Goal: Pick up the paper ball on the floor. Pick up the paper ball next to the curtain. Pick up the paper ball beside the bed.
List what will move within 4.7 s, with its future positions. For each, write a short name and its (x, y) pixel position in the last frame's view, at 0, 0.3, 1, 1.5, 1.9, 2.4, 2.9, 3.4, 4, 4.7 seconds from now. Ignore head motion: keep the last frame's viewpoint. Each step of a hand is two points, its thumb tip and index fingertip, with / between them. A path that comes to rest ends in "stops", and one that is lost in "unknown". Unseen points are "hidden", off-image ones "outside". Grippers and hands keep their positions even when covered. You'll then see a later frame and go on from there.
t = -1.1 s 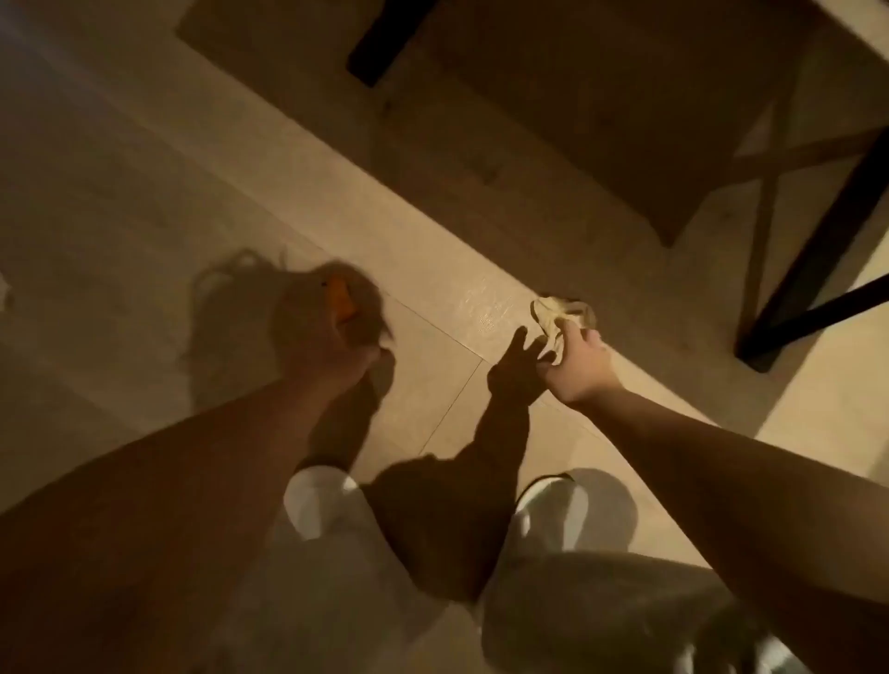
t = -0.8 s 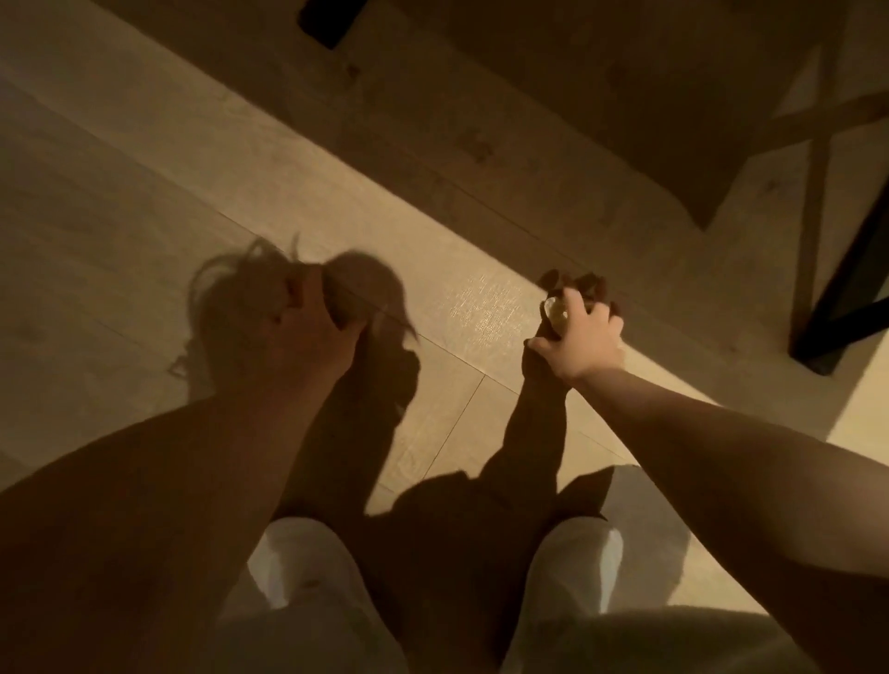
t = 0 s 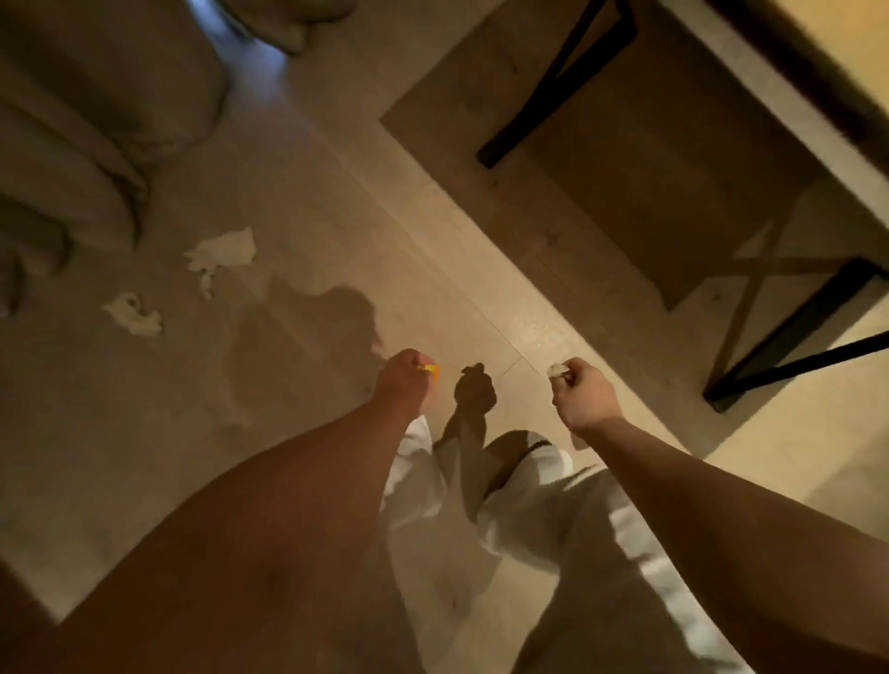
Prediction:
orange wrapper: (431, 370) (257, 458) outside outside (111, 318) (160, 323) (26, 373) outside hidden hidden
crumpled tissue: (560, 372) (470, 432) outside (69, 251) (190, 273) (238, 301) hidden hidden hidden hidden
crumpled tissue: (133, 315) (133, 315) (133, 315) (133, 315) (133, 315) (143, 311) (140, 321) outside outside outside
crumpled tissue: (222, 253) (222, 253) (222, 253) (222, 253) (222, 253) (230, 286) (188, 278) outside outside outside
left hand: (427, 373)/(436, 368) (280, 466)/(273, 453) outside outside (117, 320)/(123, 326) (168, 320)/(164, 329) (125, 324)/(133, 323) outside outside outside
right hand: (561, 376)/(553, 381) (453, 398)/(442, 420) outside (49, 235)/(63, 250) (174, 262)/(182, 264) (220, 289)/(222, 287) (157, 269)/(168, 273) outside outside outside

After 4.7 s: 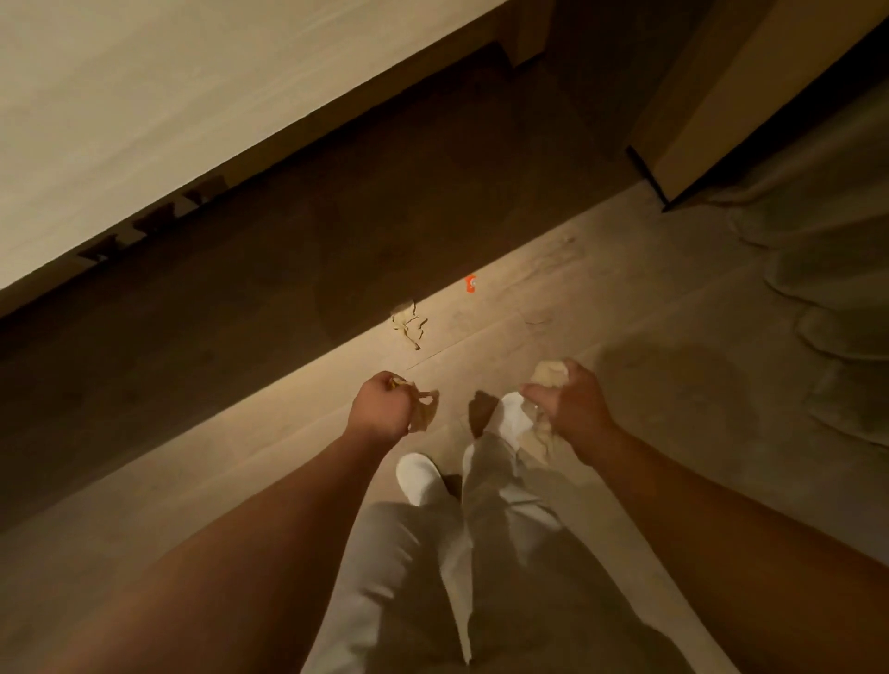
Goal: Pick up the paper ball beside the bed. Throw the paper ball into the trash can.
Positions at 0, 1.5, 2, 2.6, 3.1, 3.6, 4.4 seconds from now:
crumpled tissue: (418, 404) hidden (448, 343) (419, 342) (434, 549) outside outside
crumpled tissue: (545, 389) hidden hidden (502, 422) outside outside outside
crumpled tissue: (408, 322) (416, 322) (445, 324) hidden hidden hidden hidden
small red wrapper: (469, 283) hidden hidden hidden outside outside outside
left hand: (405, 390)/(414, 390) (416, 317)/(410, 318) (438, 317)/(430, 317) (440, 310)/(442, 307) (480, 552)/(476, 553) outside outside
right hand: (511, 384)/(535, 371) (472, 286)/(472, 284) unknown

